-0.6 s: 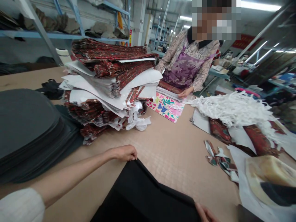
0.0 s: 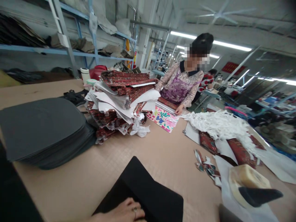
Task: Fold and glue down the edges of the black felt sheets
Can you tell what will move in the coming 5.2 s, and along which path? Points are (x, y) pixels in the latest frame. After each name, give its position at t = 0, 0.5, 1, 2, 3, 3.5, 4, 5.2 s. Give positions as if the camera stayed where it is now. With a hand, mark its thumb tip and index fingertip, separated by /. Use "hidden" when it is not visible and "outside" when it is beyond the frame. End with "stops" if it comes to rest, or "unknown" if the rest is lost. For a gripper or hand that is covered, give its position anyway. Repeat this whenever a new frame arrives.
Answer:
black felt sheet: (148, 192) (148, 192) (139, 152) (151, 160) (136, 155) (131, 148) (132, 148) (138, 156)
left hand: outside (131, 169)/(135, 165) (133, 167)/(134, 170) (137, 175)/(138, 160) (136, 171)/(137, 154) (137, 158)/(136, 160) (137, 157)/(136, 160) (134, 158)/(136, 160)

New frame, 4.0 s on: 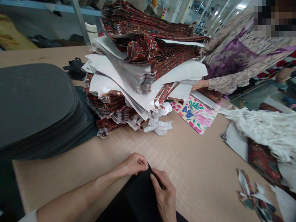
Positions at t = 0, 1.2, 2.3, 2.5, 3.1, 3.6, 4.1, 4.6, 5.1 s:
black felt sheet: (144, 199) (158, 216) outside outside hidden outside hidden outside outside
left hand: (149, 168)/(147, 170) (144, 166)/(146, 169) (138, 180)/(154, 180) (138, 182)/(156, 183) (153, 201)/(167, 199) (155, 209)/(170, 206) (145, 170)/(154, 169) (167, 210)/(170, 213) (168, 211)/(178, 212)
right hand: (152, 175)/(150, 171) (164, 201)/(162, 194) (171, 218)/(166, 202) (172, 220)/(167, 204) (175, 220)/(169, 207) outside/(170, 214) outside/(189, 215) outside outside

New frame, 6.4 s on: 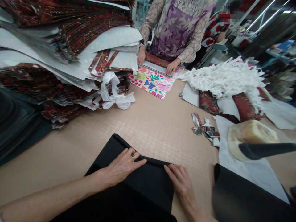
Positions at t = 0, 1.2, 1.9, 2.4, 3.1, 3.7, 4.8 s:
black felt sheet: hidden hidden hidden hidden (120, 179) (114, 170) (110, 168)
left hand: (131, 164)/(147, 160) (156, 172)/(167, 167) (142, 168)/(153, 161) (121, 153)/(125, 152) (81, 192)/(108, 172) (112, 143)/(111, 146) (104, 145)/(113, 140)
right hand: (172, 175)/(165, 166) (181, 177)/(174, 167) (189, 184)/(181, 168) (167, 168)/(163, 164) (136, 169)/(130, 160) (119, 145)/(121, 147) (118, 146)/(114, 141)

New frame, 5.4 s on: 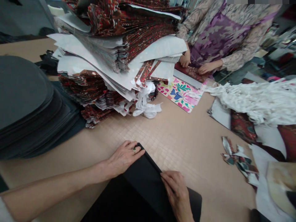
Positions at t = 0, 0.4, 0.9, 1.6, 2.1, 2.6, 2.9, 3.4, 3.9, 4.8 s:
black felt sheet: (146, 185) (149, 189) (148, 191) (153, 198) (154, 202) (154, 201) (153, 198) (150, 199) (150, 197) (157, 197)
left hand: (134, 158)/(145, 153) (135, 160)/(148, 155) (153, 178)/(162, 173) (154, 184)/(165, 180) (159, 180)/(164, 179) (161, 177)/(166, 174) (154, 172)/(156, 172) (149, 183)/(153, 189) (157, 180)/(165, 182) (158, 181)/(170, 182)
right hand: (165, 180)/(160, 175) (168, 185)/(160, 175) (168, 186)/(159, 177) (175, 186)/(173, 181) (175, 185)/(169, 181) (178, 189)/(176, 183) (176, 194)/(171, 185) (182, 217)/(184, 208) (173, 186)/(170, 180) (200, 203)/(191, 192)

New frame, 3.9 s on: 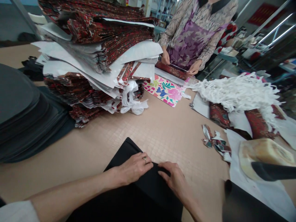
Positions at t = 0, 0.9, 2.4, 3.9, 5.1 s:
black felt sheet: (140, 184) (147, 182) (151, 180) hidden hidden
black felt sheet: hidden hidden hidden (136, 175) (127, 169)
left hand: (145, 167)/(152, 168) (146, 169)/(157, 168) (166, 177)/(180, 175) (101, 212)/(109, 209) (119, 162)/(127, 150)
right hand: (160, 172)/(158, 167) (183, 181)/(175, 174) (198, 189)/(187, 180) (154, 181)/(152, 175) (133, 148)/(136, 150)

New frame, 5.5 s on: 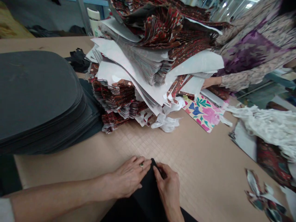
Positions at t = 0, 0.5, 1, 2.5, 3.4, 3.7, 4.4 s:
black felt sheet: (147, 197) (147, 195) (146, 198) (158, 217) outside outside outside
left hand: (143, 187)/(152, 166) (144, 187)/(152, 165) (144, 186)/(151, 165) (150, 183)/(159, 173) (165, 213)/(186, 206) (163, 214)/(180, 213) outside/(181, 210)
right hand: (155, 166)/(154, 164) (155, 166)/(155, 163) (156, 170)/(152, 162) (182, 219)/(172, 203) (186, 218)/(180, 207) outside/(189, 219) outside

